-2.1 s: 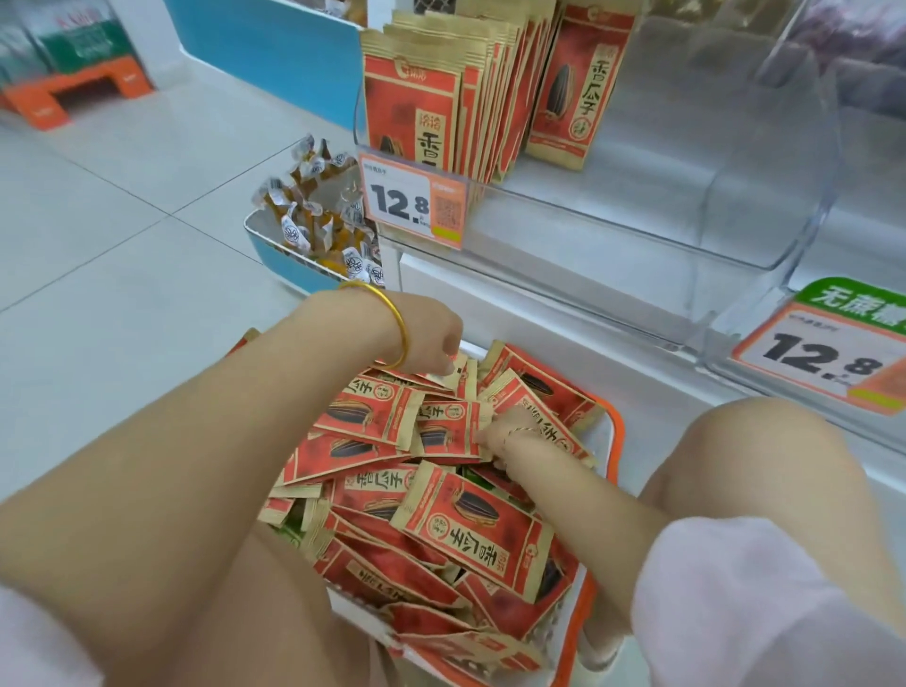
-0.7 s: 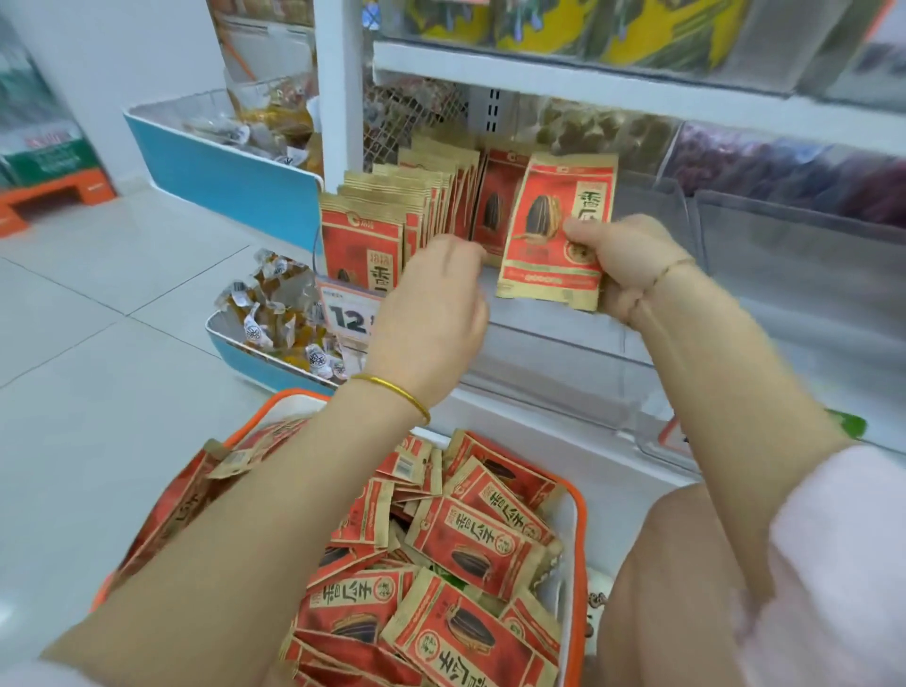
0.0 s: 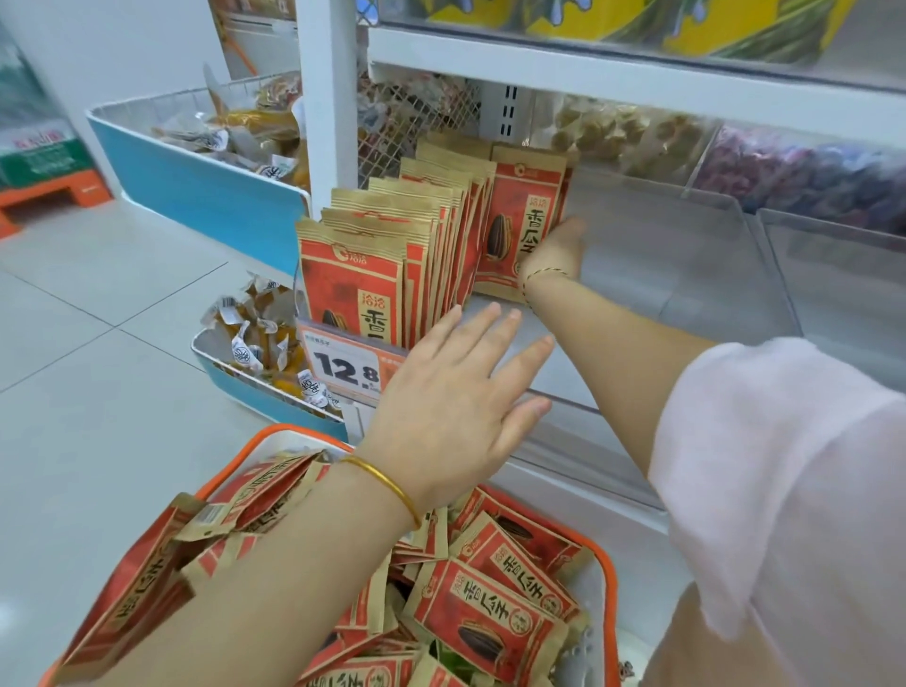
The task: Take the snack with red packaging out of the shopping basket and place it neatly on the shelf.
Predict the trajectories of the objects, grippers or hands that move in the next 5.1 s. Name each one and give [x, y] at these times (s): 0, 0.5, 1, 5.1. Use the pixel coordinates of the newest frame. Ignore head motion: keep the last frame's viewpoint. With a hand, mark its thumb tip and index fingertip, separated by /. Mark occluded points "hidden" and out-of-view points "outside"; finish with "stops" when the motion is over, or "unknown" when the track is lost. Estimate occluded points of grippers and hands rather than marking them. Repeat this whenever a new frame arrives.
red sunflower seed packet: [365, 595] [365, 595] [325, 598] hidden
left hand: [538, 394]/[531, 343] [463, 413]/[461, 401] [301, 649]/[320, 529] [500, 421]/[508, 366]
right hand: [558, 217]/[557, 223] [551, 295]/[573, 267] [410, 567]/[404, 548] unknown

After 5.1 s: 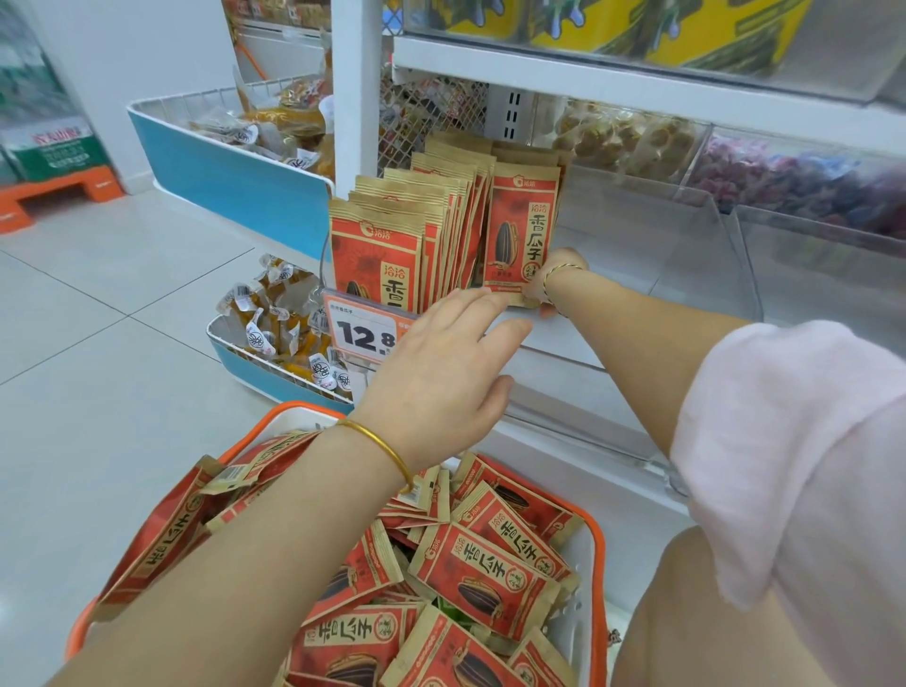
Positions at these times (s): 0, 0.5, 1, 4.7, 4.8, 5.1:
red sunflower seed packet: [481, 578] [481, 578] [473, 581] [522, 268] stops
red sunflower seed packet: [515, 538] [515, 538] [515, 538] hidden [488, 550] [501, 544]
left hand: [503, 375]/[510, 332] [419, 507]/[410, 500] [481, 467]/[471, 467] [464, 503]/[458, 481] [465, 495]/[460, 473] [489, 400]/[494, 384]

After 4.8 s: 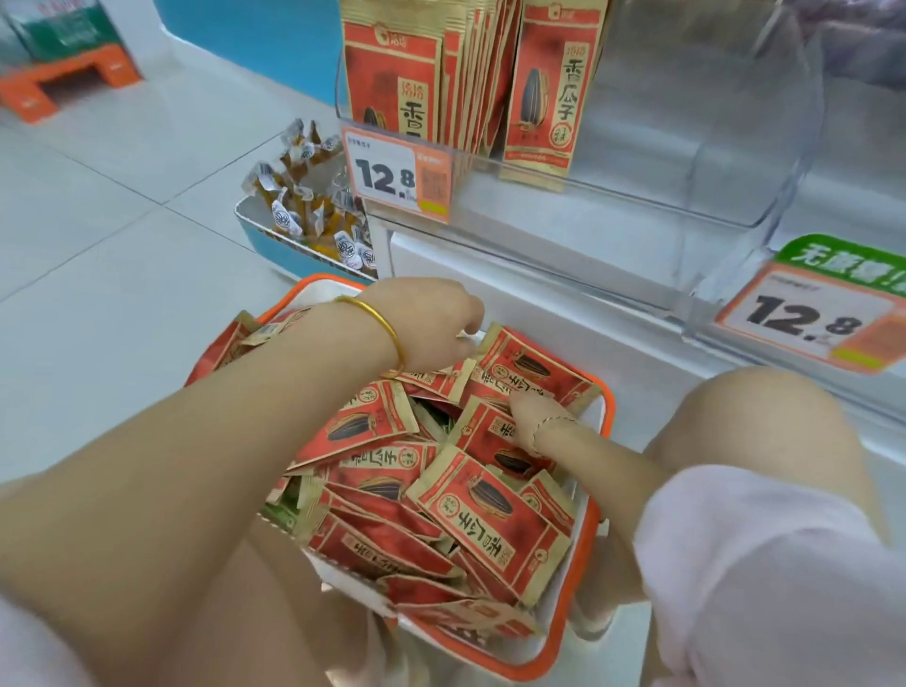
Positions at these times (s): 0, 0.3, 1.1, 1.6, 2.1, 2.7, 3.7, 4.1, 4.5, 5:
red sunflower seed packet: [503, 401] [515, 394] [561, 74] [551, 77] [542, 80] [538, 77] [538, 77] [538, 77] [538, 77] hidden
red sunflower seed packet: [538, 368] [538, 368] [538, 368] [538, 368] [538, 368] [522, 370] [523, 288] [526, 99] [619, 12] [535, 94]
left hand: [480, 332]/[477, 320] [507, 228]/[513, 220] [546, 187]/[529, 157] [537, 199]/[535, 158] [525, 199]/[534, 151] [476, 278]/[464, 270] [490, 259]/[478, 279] [453, 108]/[470, 158] [485, 85]/[483, 45] [507, 193]/[537, 119]
right hand: [519, 419]/[507, 421] [525, 403]/[518, 384] [562, 78]/[600, 53] unknown

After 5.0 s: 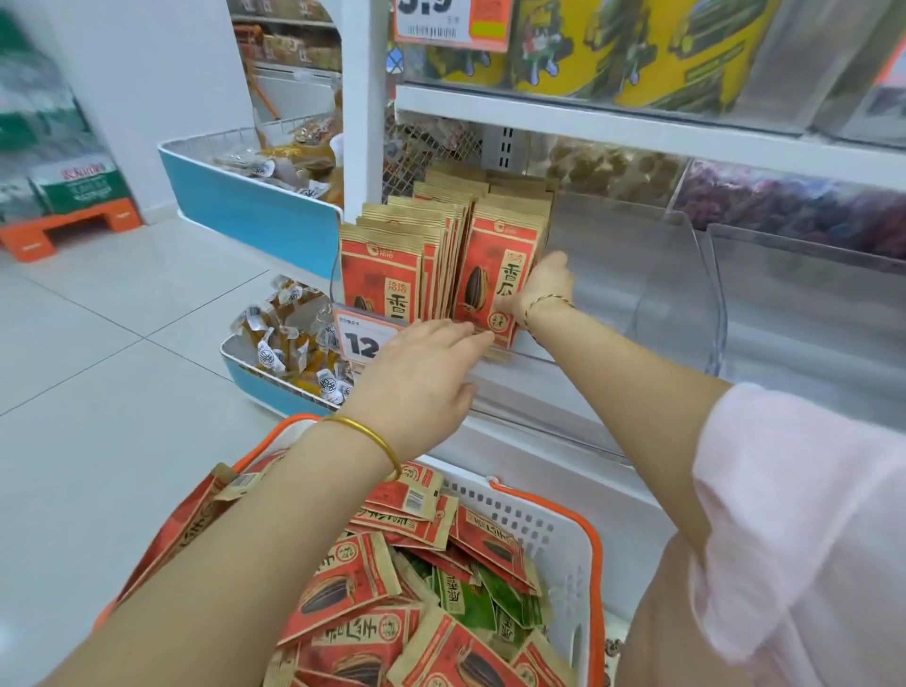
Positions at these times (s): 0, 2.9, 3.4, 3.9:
red sunflower seed packet: [334, 585] hidden hidden [479, 281]

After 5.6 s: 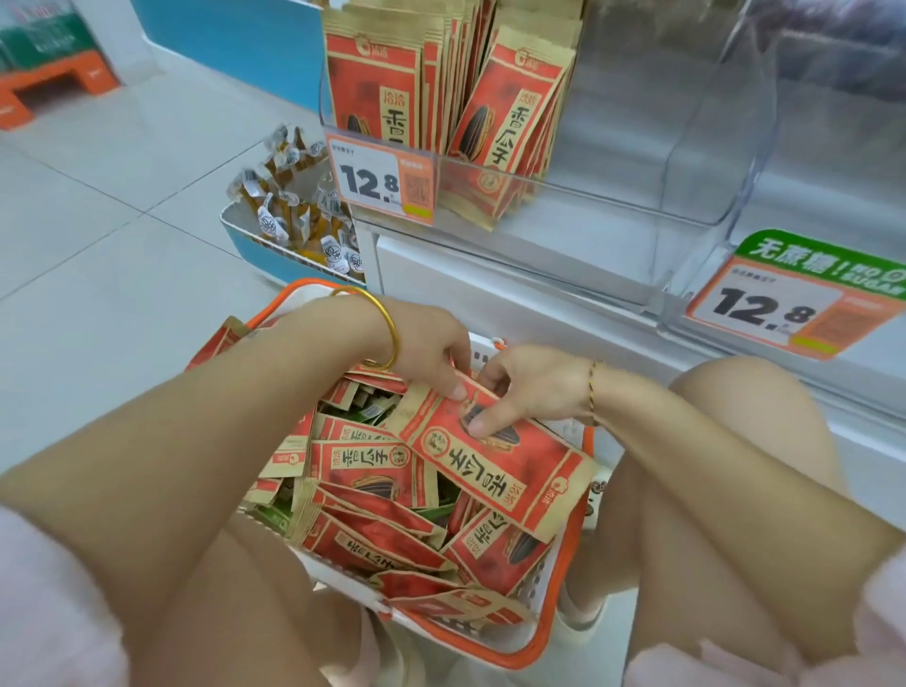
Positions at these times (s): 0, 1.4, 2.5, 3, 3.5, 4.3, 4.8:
red sunflower seed packet: [493, 453] [489, 108] [493, 132] [493, 132] [493, 132] [493, 132] hidden
red sunflower seed packet: [493, 391] [493, 391] [493, 391] [471, 387] [505, 386] [509, 184] [517, 91]
left hand: [463, 389]/[462, 376] [457, 176]/[496, 153] [464, 274]/[474, 266] unknown
right hand: [464, 436]/[483, 415] [501, 130]/[523, 103] [522, 155]/[548, 126] [468, 413]/[486, 395] [502, 362]/[508, 369] [532, 168]/[527, 188] [498, 130]/[528, 115]

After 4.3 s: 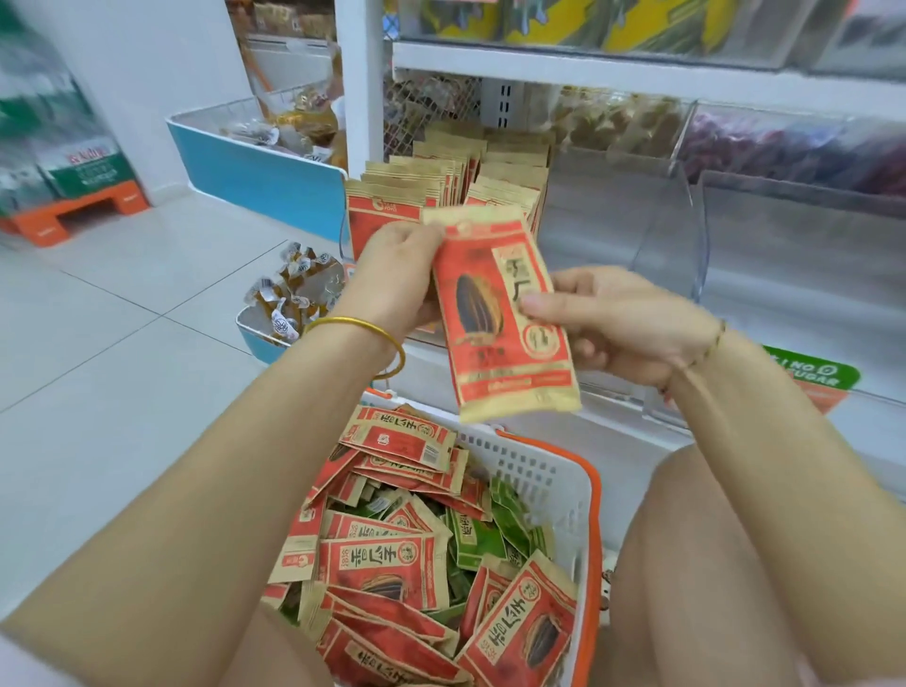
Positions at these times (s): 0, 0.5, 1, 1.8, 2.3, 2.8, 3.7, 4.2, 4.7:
red sunflower seed packet: [500, 312] [501, 227] [485, 245] [476, 255] [476, 255] [476, 255] hidden hidden hidden
red sunflower seed packet: [368, 528] [368, 528] [368, 528] [368, 528] [377, 530] [450, 486] [484, 192] [479, 241] [471, 258]
left hand: [446, 224]/[460, 252] [457, 300]/[472, 278] [452, 303]/[485, 273] [457, 328]/[470, 318] unknown
right hand: [517, 302]/[515, 312] [487, 255]/[510, 242] [483, 267]/[502, 242] [513, 262]/[543, 226] [405, 558]/[409, 524] [489, 468]/[495, 461] [493, 224]/[513, 199] [488, 298]/[492, 273] [516, 276]/[535, 256]

